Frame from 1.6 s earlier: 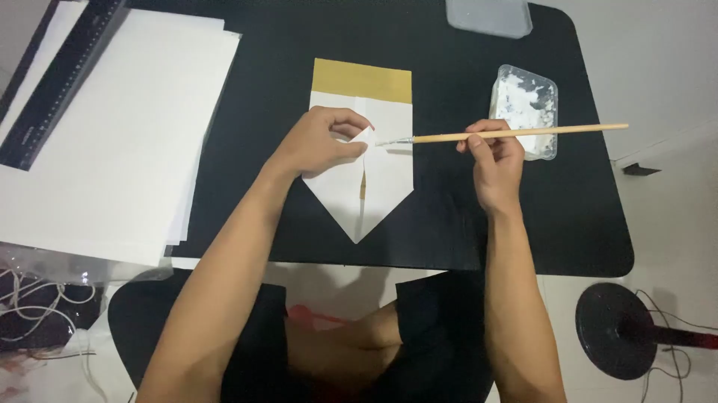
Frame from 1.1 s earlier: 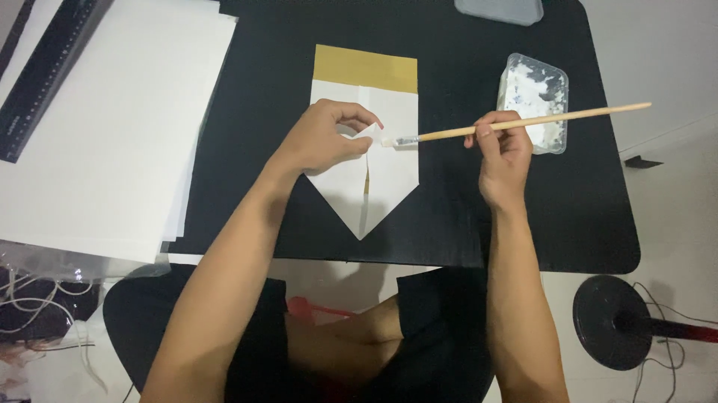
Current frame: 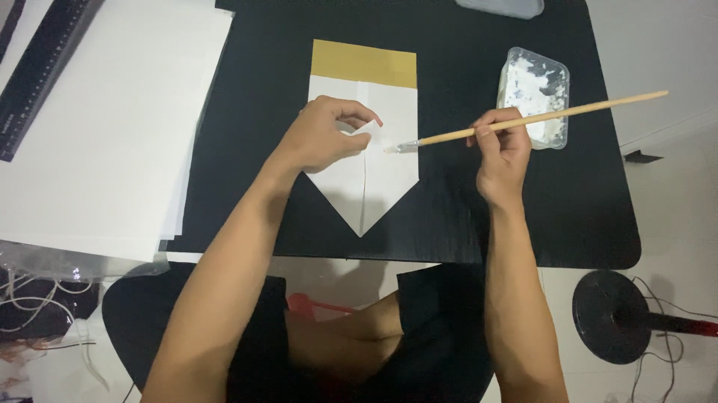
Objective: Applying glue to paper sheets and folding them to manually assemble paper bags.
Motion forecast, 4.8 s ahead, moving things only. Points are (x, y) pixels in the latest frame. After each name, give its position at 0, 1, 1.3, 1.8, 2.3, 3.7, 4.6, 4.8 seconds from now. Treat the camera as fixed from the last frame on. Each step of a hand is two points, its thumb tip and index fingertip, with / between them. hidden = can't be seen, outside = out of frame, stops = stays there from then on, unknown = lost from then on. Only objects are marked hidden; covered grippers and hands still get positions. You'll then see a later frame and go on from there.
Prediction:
long wooden glue brush: (528, 121) (529, 125) (520, 129) (565, 141) (542, 153) stops
left hand: (367, 139)/(380, 121) (367, 138)/(380, 121) (366, 139)/(380, 123) (351, 140)/(366, 106) (328, 164)/(330, 138) (333, 168)/(343, 164) (350, 183)/(350, 181) (350, 182)/(347, 177)
right hand: (479, 118)/(478, 124) (481, 119)/(479, 124) (478, 120)/(476, 122) (533, 118)/(532, 118) (526, 147)/(540, 123) (393, 177)/(386, 164) (385, 185)/(370, 185) (385, 188)/(372, 188)

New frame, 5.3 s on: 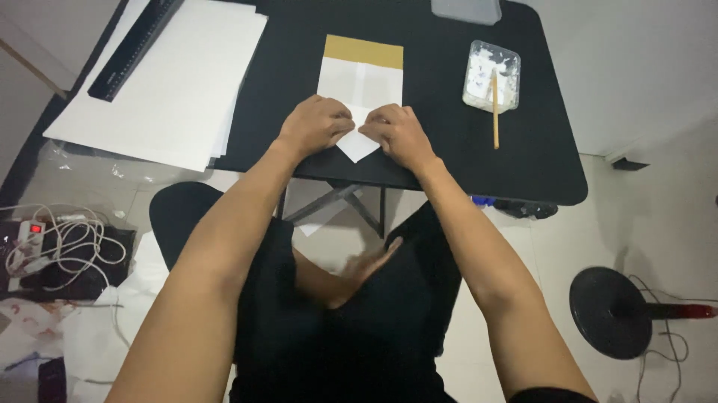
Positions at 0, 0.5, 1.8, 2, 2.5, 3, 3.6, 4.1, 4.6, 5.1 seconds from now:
white paper bag with mustard band: (360, 95) (360, 90) (358, 83) (359, 82) (357, 103) (354, 115) (354, 110) (354, 109) (355, 111) (357, 102)
left hand: (350, 126)/(347, 127) (347, 119)/(347, 123) (339, 120)/(353, 125) (339, 137)/(345, 132) (341, 184)/(345, 175) (345, 190)/(339, 184) (364, 183)/(363, 182) (363, 185)/(358, 185) (343, 174)/(334, 175) (344, 155)/(335, 158)
right hand: (370, 129)/(365, 131) (373, 129)/(363, 131) (376, 140)/(362, 132) (374, 144)/(372, 138) (366, 189)/(362, 169) (369, 184)/(367, 176) (371, 177)/(368, 173) (373, 179)/(369, 174) (384, 174)/(382, 170) (378, 161)/(377, 157)

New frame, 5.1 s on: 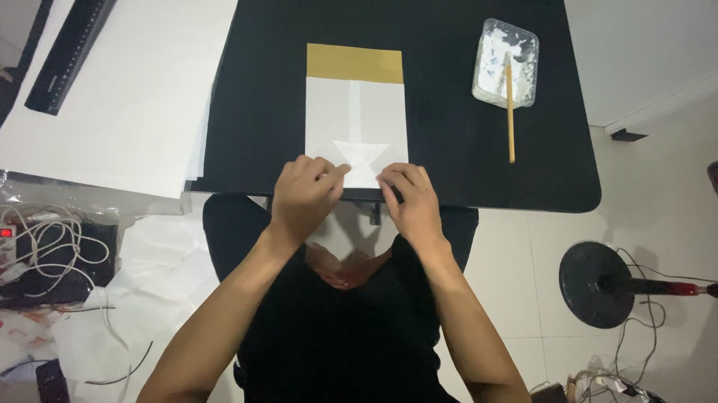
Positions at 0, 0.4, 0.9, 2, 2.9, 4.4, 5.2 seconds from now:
white paper bag with mustard band: (356, 115) (357, 113) (354, 107) (381, 87) (377, 93) stops
long wooden glue brush: (509, 109) (509, 109) (509, 109) (599, 8) (604, 22) (589, 24) (595, 31)
left hand: (342, 176)/(332, 181) (344, 171)/(357, 160) (352, 171)/(354, 151) (362, 148)/(365, 140) (361, 161)/(362, 146) stops
right hand: (381, 182)/(379, 179) (364, 209)/(357, 187) (401, 194)/(405, 172) (573, 9)/(566, 15) (573, 17)/(561, 21) (539, 32)/(535, 45) (560, 31)/(546, 40)

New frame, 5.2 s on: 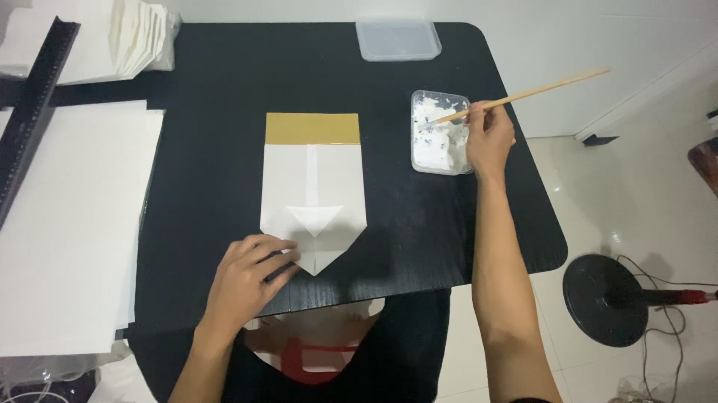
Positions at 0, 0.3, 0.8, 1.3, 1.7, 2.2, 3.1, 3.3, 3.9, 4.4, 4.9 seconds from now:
long wooden glue brush: (513, 98) (516, 98) (517, 102) (523, 102) (512, 101) (489, 105) (484, 100) (487, 99) (483, 99) (494, 104) (493, 109)
clear plastic tub of white glue: (441, 132) (441, 132) (441, 132) (441, 132) (441, 132) (417, 132) stops
left hand: (295, 268)/(298, 257) (296, 269)/(299, 256) (298, 266)/(299, 257) (298, 267)/(296, 259) (300, 268)/(296, 257) (354, 288)/(359, 272) (406, 163)/(406, 163) stops
right hand: (479, 103)/(469, 110) (474, 105)/(471, 105) (485, 102)/(477, 106) (487, 102)/(480, 108) (473, 104)/(467, 114) (445, 107)/(439, 116) (439, 109)/(434, 123) (438, 107)/(436, 120) (436, 111)/(431, 122) (448, 113)/(445, 116) (446, 121)/(442, 121)

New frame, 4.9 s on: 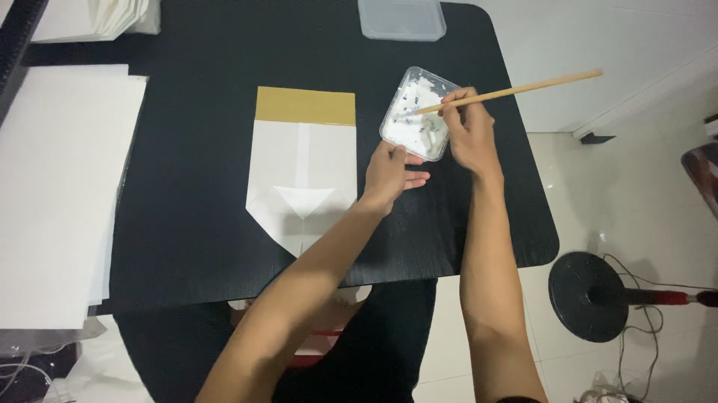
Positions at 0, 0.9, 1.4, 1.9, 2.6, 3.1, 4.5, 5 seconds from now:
long wooden glue brush: (498, 94) (464, 78) (476, 80) (494, 83) (518, 82) (521, 87) (472, 79) (476, 74)
right hand: (448, 105)/(443, 104) (411, 94)/(419, 107) (422, 90)/(424, 114) (435, 92)/(433, 113) (469, 82)/(468, 98) (470, 83)/(470, 107) (420, 102)/(416, 106) (425, 99)/(421, 104)

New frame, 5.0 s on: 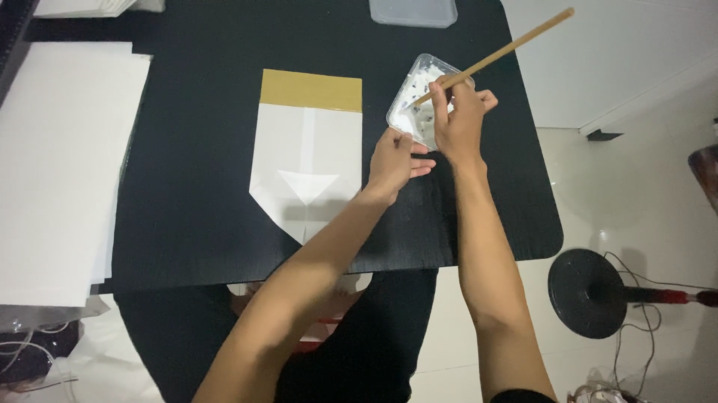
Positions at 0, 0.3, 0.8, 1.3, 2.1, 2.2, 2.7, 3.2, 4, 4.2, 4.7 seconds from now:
long wooden glue brush: (488, 60) (503, 60) (546, 92) (538, 146) (518, 142) (517, 144) (530, 160) (451, 216) (425, 263) (426, 264) (428, 275)
left hand: (408, 133)/(416, 137) (408, 133)/(416, 138) (426, 173)/(427, 162) (316, 222)/(312, 204) (300, 251)/(298, 229) (300, 246)/(296, 230) (292, 239)/(293, 235) (297, 238)/(295, 236) stops
right hand: (434, 85)/(430, 90) (443, 80)/(442, 85) (514, 80)/(501, 86) (502, 121)/(495, 134) (469, 119)/(472, 131) (470, 124)/(472, 131) (500, 133)/(488, 139) (429, 203)/(425, 206) (385, 249)/(386, 246) (384, 249)/(385, 246) (381, 251)/(381, 250)

